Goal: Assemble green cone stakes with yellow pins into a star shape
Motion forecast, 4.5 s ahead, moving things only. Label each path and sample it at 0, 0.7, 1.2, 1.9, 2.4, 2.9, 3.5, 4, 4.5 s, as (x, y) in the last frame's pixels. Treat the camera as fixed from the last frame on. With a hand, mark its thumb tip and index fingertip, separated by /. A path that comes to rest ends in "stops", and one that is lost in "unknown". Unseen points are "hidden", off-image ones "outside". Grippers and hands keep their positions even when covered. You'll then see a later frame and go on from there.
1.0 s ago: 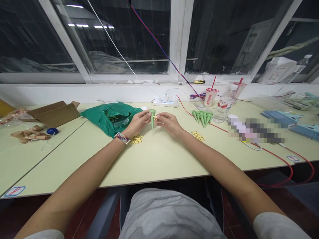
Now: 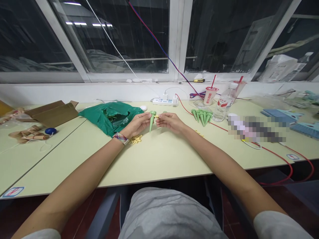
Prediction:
green cone stake: (152, 119) (156, 121) (156, 120) (157, 122) (157, 123) (158, 125) (158, 124) (160, 125) (162, 127)
small yellow pin: (157, 118) (159, 118) (159, 116) (159, 118) (160, 120) (161, 123) (161, 122) (161, 123) hidden
left hand: (153, 115)/(154, 116) (157, 117)/(154, 117) (156, 116)/(154, 113) (159, 120)/(155, 114) (158, 119)/(157, 114) (160, 121)/(161, 116) (161, 123)/(160, 116) (162, 124)/(161, 117) (165, 126)/(163, 119)
right hand: (157, 115)/(158, 118) (159, 115)/(160, 118) (159, 115)/(160, 115) (159, 117)/(161, 118) (165, 115)/(168, 119) (196, 129)/(195, 131) (176, 117)/(176, 116) (171, 121)/(170, 123) (166, 123)/(166, 125)

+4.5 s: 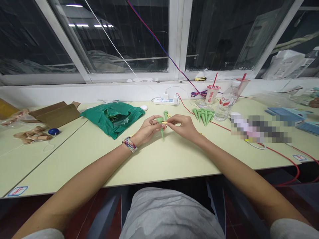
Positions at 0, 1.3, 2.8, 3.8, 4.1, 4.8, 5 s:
left hand: (165, 126)/(163, 119) (167, 126)/(164, 121) (168, 125)/(167, 121) stops
right hand: (166, 123)/(166, 125) (167, 122)/(170, 126) (166, 123)/(167, 127) (168, 120)/(169, 125) (169, 119)/(170, 128) (168, 122)/(172, 127) (169, 118)/(173, 128)

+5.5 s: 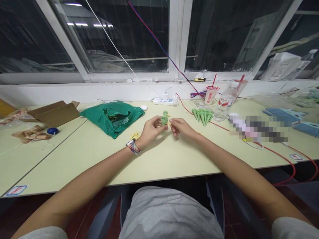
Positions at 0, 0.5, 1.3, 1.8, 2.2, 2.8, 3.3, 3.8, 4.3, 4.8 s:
green cone stake: (164, 122) (165, 123) (172, 118) stops
green cone stake: (195, 114) (195, 114) (195, 114) (195, 114) (195, 114) (194, 114) (192, 114) (172, 109) (138, 109) (135, 111)
small yellow pin: (169, 123) (168, 123) hidden hidden hidden (174, 118) stops
left hand: (171, 128)/(166, 122) (170, 128)/(167, 121) (160, 122)/(160, 120) (161, 122)/(160, 120) (161, 122)/(161, 120) (161, 122)/(161, 120) (160, 122)/(160, 120) (161, 117)/(159, 111) (142, 106)/(138, 101) (137, 107)/(135, 103)
right hand: (168, 119)/(172, 127) (168, 120)/(171, 128) (177, 118)/(178, 120) (175, 117)/(176, 118) (175, 117)/(176, 118) (194, 111)/(195, 109) (192, 111)/(192, 109) (175, 110)/(180, 107) (148, 119)/(145, 118) (145, 137)/(141, 137)

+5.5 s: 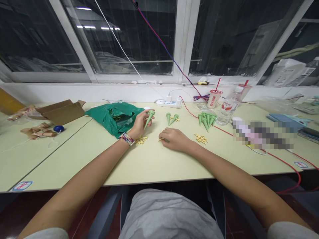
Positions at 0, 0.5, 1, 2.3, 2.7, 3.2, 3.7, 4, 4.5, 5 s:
green cone stake: (150, 118) (162, 123) (164, 126) (165, 129) (164, 129) (162, 124) (162, 125) (162, 126) (162, 127) (168, 130)
small yellow pin: (160, 140) (166, 122) (167, 121) (167, 126) (167, 126) (165, 122) (164, 120) (164, 123) (165, 124) (169, 128)
left hand: (151, 116)/(154, 112) (162, 122)/(162, 114) (164, 124)/(161, 119) (168, 128)/(163, 123) (168, 128)/(163, 122) (166, 122)/(163, 117) (164, 121)/(163, 117) (164, 122)/(164, 118) (166, 123)/(164, 119) (173, 127)/(171, 124)
right hand: (163, 139)/(161, 141) (167, 123)/(166, 124) (169, 123)/(166, 123) (166, 128)/(169, 127) (165, 128)/(169, 127) (171, 122)/(171, 119) (199, 134)/(199, 133) (198, 132)/(196, 133) (195, 129)/(193, 129) (177, 126)/(174, 127)

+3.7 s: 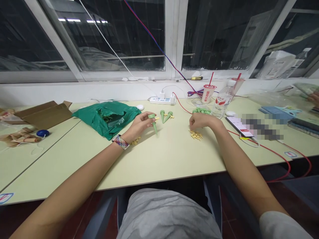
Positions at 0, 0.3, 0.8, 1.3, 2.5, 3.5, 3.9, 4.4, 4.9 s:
green cone stake: (154, 123) (155, 125) (155, 126) (161, 129) stops
small yellow pin: (157, 118) (158, 121) (158, 123) (163, 126) hidden hidden hidden hidden hidden
left hand: (157, 120)/(155, 116) (157, 121)/(157, 117) (159, 121)/(157, 117) (166, 125)/(164, 123) (167, 126)/(163, 122) (165, 125)/(163, 123) (164, 126)/(163, 123) (167, 128)/(164, 124) (166, 127)/(166, 127)
right hand: (194, 131)/(194, 130) (193, 129)/(191, 130) (189, 126)/(187, 126) (170, 124)/(168, 125) (165, 124)/(166, 122) (165, 121)/(168, 128) (165, 125)/(169, 130) stops

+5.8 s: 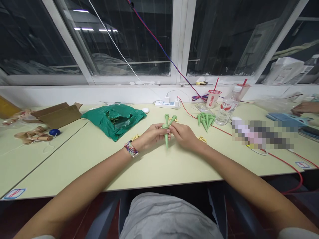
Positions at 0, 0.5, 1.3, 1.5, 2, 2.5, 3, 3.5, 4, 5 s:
green cone stake: (166, 134) (165, 135) (176, 125) stops
green cone stake: (204, 122) (204, 122) (204, 122) (204, 122) (204, 122) (204, 122) (193, 122) (182, 123) (169, 123) (143, 119)
small yellow pin: (169, 129) (169, 130) (181, 126) stops
left hand: (173, 132)/(172, 132) (172, 130)/(169, 125) (165, 128)/(163, 126) (165, 128)/(164, 126) (164, 129)/(164, 127) (163, 129)/(164, 127) (164, 129)/(164, 127) (164, 129)/(164, 126) (169, 126)/(168, 124) (143, 114)/(144, 112)
right hand: (170, 128)/(174, 134) (171, 130)/(171, 133) (182, 127)/(183, 127) (181, 126)/(182, 126) (181, 125)/(182, 125) (183, 125)/(182, 125) (200, 116)/(201, 115) (204, 122)/(204, 118) (170, 126)/(168, 118) (161, 137)/(159, 139)

